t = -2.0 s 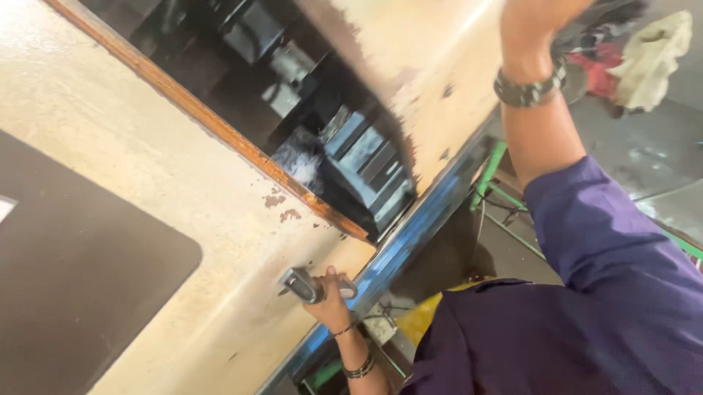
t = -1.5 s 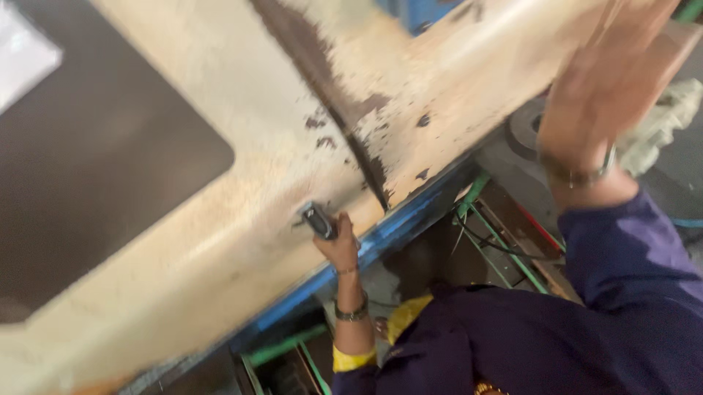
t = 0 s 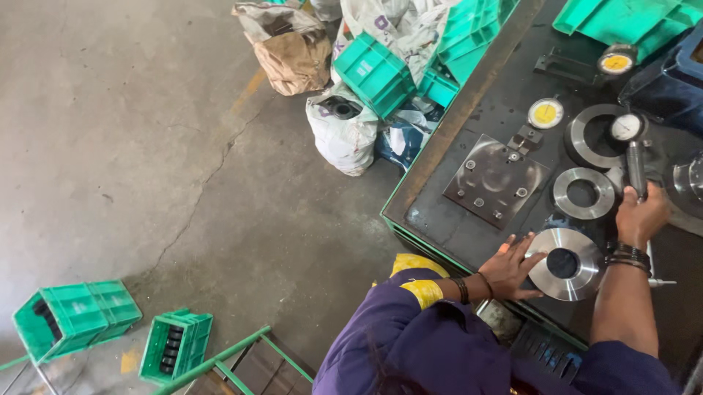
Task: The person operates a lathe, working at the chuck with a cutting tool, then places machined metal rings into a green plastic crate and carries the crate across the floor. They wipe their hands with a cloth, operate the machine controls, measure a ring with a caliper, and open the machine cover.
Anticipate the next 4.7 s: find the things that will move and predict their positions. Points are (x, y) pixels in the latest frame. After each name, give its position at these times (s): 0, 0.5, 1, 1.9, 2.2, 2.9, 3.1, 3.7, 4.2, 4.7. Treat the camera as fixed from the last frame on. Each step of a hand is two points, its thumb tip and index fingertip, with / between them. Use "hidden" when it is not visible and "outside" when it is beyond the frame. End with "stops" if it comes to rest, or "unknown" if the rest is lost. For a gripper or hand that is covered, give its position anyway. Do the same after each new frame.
dial bore gauge: (637, 181) (668, 272) outside outside outside (655, 366) (633, 344) (604, 313) (598, 307) (602, 289)
left hand: (542, 295)/(544, 251) (550, 293)/(543, 231) (540, 295)/(534, 234) (538, 296)/(545, 258) (539, 297)/(545, 262) (541, 298)/(542, 262) (543, 299)/(541, 254) (540, 298)/(551, 260) stops

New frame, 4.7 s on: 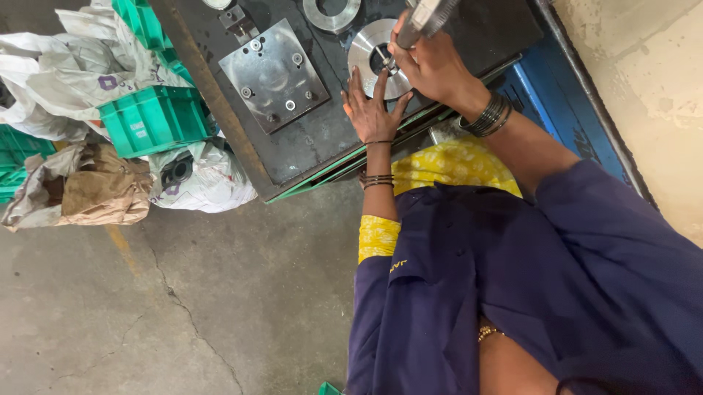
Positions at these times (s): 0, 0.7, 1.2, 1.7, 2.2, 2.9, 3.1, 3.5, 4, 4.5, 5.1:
dial bore gauge: (410, 33) (397, 12) (390, 7) (379, 7) outside outside outside outside outside outside outside
shiny machined steel ring: (384, 58) (383, 60) (383, 61) (381, 63) (379, 61) (384, 51) (384, 50) (383, 48) (376, 29) outside outside
left hand: (414, 92)/(385, 64) (411, 92)/(385, 65) (408, 95)/(383, 67) (407, 96)/(380, 67) (410, 93)/(373, 63) (430, 103)/(403, 85) (431, 107)/(406, 93) (433, 110)/(410, 93) (398, 84)/(382, 94) outside outside
right hand: (390, 47)/(397, 41) (383, 38)/(388, 20) (377, 33)/(385, 4) (369, 35)/(381, 1) (378, 26)/(384, 8) outside outside outside outside (497, 100)/(499, 81) (485, 102)/(490, 86)

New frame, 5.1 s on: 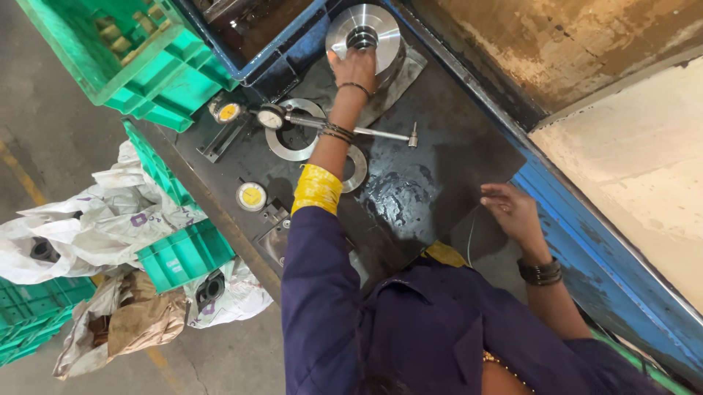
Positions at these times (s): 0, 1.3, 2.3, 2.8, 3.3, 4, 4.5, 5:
shiny machined steel ring: (364, 39) (355, 52) hidden hidden hidden hidden hidden hidden
left hand: (375, 68)/(373, 46) (421, 264)/(416, 257) outside outside outside outside outside outside
right hand: (485, 203)/(486, 189) (418, 254)/(407, 250) outside outside outside outside outside outside

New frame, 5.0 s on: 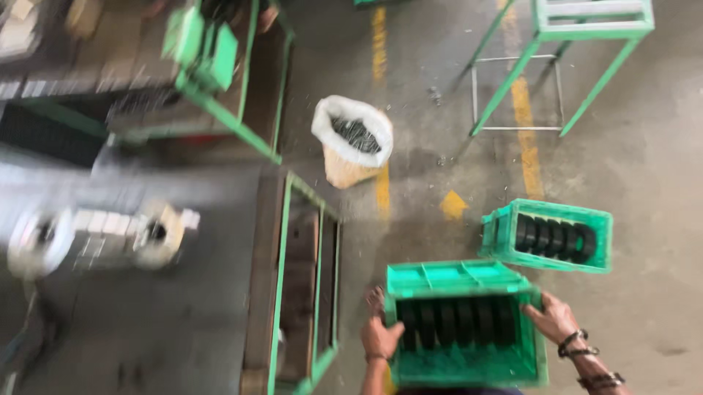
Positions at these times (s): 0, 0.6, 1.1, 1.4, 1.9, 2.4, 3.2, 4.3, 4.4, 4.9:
green plastic crate of dark rings: (464, 324) (414, 373) outside (193, 380) (105, 346) (76, 353) (64, 354) outside stops
left hand: (402, 321)/(373, 300) outside outside (131, 349)/(110, 363) (70, 296)/(59, 300) (41, 332)/(10, 324) (11, 365)/(6, 363) outside outside outside
right hand: (518, 302)/(524, 286) (474, 292)/(472, 281) (343, 328)/(372, 330) (279, 326)/(307, 322) (179, 316)/(205, 304) (160, 322)/(182, 297) (178, 283)/(184, 256) outside outside outside

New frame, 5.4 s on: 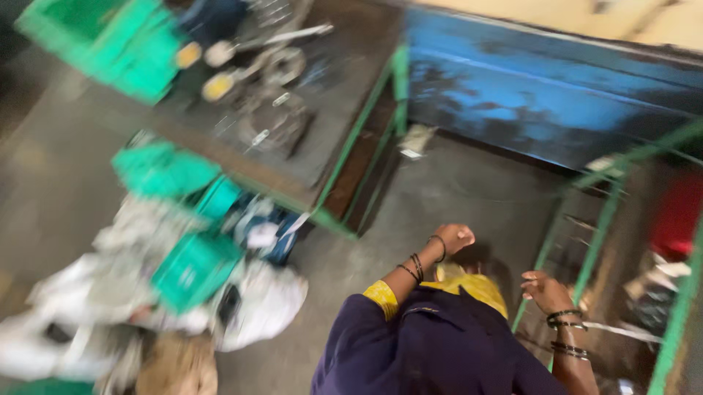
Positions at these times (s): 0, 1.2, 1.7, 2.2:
right hand: (515, 272)/(512, 262) outside outside outside

